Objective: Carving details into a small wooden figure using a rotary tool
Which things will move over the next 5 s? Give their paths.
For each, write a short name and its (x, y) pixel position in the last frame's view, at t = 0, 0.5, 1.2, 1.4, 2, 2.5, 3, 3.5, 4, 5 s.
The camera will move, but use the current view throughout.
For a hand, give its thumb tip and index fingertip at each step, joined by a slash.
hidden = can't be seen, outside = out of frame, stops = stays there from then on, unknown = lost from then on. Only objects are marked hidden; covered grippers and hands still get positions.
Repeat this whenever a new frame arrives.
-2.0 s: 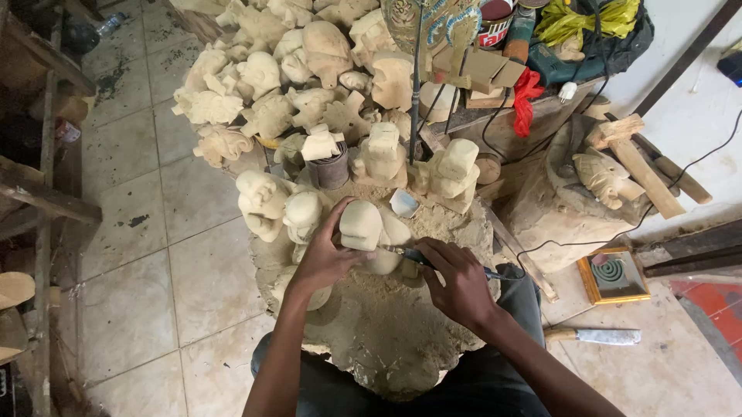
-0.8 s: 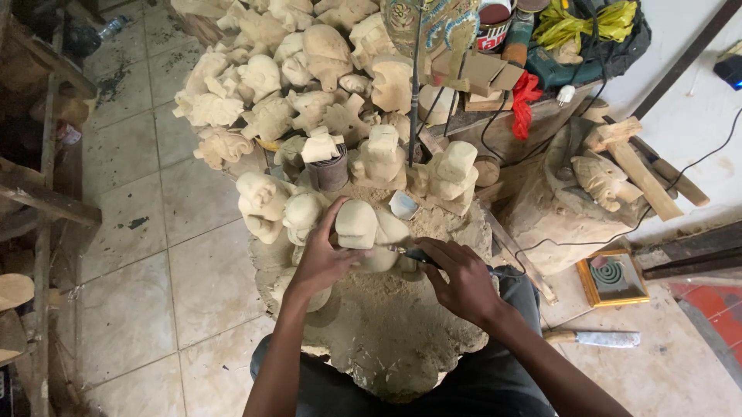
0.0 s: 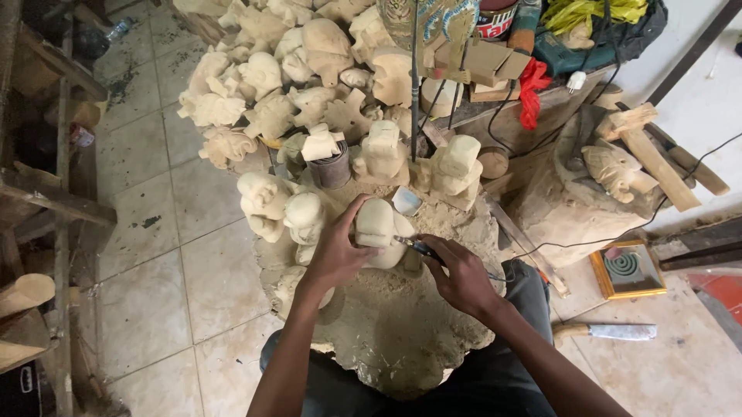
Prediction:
corded black and blue rotary tool: (441, 256) (442, 257) (445, 264) (445, 265) (447, 265) (447, 265) (448, 270) stops
left hand: (377, 251)/(366, 195) (379, 255)/(370, 201) (380, 260)/(377, 206) (381, 260)/(379, 204) stops
right hand: (422, 255)/(419, 242) (423, 254)/(417, 238) (427, 261)/(419, 245) (427, 261)/(420, 245) (427, 261)/(421, 245) (430, 262)/(422, 243) (428, 267)/(420, 248) (432, 271)/(423, 254) (430, 274)/(422, 258) (429, 274)/(423, 262)

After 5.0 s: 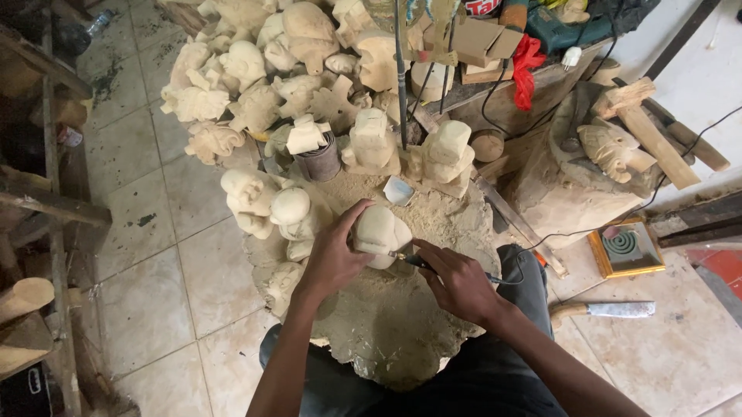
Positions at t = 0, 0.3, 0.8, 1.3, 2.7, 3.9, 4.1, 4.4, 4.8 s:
corded black and blue rotary tool: (438, 265) (438, 264) (442, 260) (441, 256) (440, 261) (440, 259) (445, 261) (443, 256) (449, 250)
left hand: (370, 254)/(371, 199) (370, 256)/(371, 199) (369, 253)/(369, 200) (371, 255)/(370, 199) (373, 256)/(371, 200) (373, 254)/(369, 199) (372, 255)/(370, 200) (370, 257)/(372, 199) (385, 254)/(381, 208)
right hand: (420, 267)/(414, 254) (421, 267)/(414, 254) (424, 262)/(415, 250) (427, 261)/(417, 248) (423, 262)/(414, 245) (425, 261)/(413, 243) (424, 262)/(413, 247) (430, 256)/(420, 239) (436, 250)/(428, 232)

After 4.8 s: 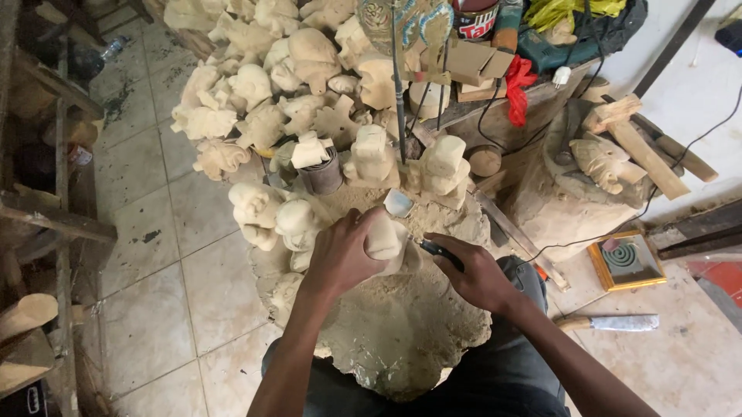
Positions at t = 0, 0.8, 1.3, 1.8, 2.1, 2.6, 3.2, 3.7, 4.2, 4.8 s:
corded black and blue rotary tool: (446, 256) (447, 254) (438, 270) (425, 268) (424, 269) (425, 268) (428, 270) (429, 269) (425, 266) (423, 266)
left hand: (384, 260)/(381, 216) (393, 264)/(382, 213) (387, 250)/(368, 211) (389, 280)/(363, 216) stops
right hand: (434, 256)/(426, 238) (440, 252)/(431, 235) (424, 273)/(415, 257) (410, 269)/(401, 256) (407, 269)/(400, 259) (410, 269)/(401, 256) (413, 271)/(407, 259) (413, 271)/(405, 259) (412, 269)/(401, 256) (408, 267)/(402, 256)

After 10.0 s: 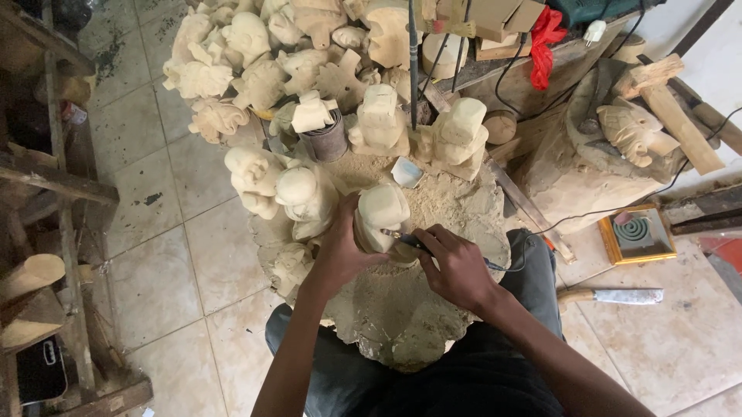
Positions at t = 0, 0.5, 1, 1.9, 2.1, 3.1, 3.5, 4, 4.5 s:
corded black and blue rotary tool: (435, 247) (436, 246) (438, 247) (440, 245) (437, 243) (441, 233) stops
right hand: (418, 250)/(412, 236) (421, 248)/(413, 234) (424, 246)/(418, 234) (422, 245)/(417, 231) (418, 245)/(414, 230) (424, 239)/(417, 224) (426, 234)/(414, 220) (423, 237)/(411, 224) (422, 238)/(409, 225)

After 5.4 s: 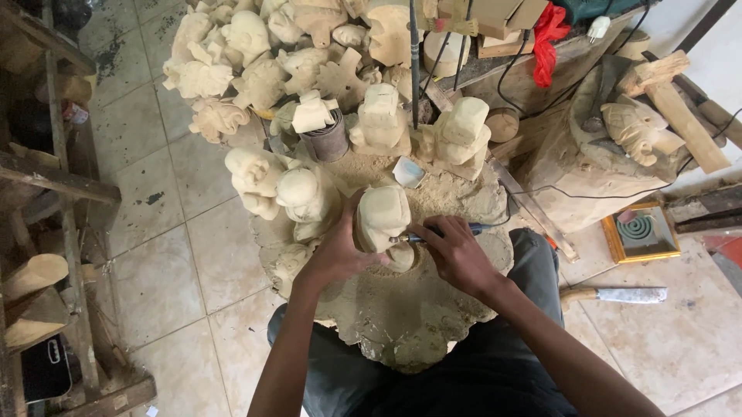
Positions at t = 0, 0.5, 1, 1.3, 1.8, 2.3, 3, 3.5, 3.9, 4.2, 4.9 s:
corded black and blue rotary tool: (441, 233) (440, 235) (442, 230) (439, 228) (440, 224) (439, 219) (438, 219) (439, 218) (439, 221) (439, 223) (438, 231)
left hand: (400, 261)/(369, 185) (400, 261)/(367, 185) (398, 259)/(367, 183) (391, 263)/(370, 187) (386, 260)/(370, 188) stops

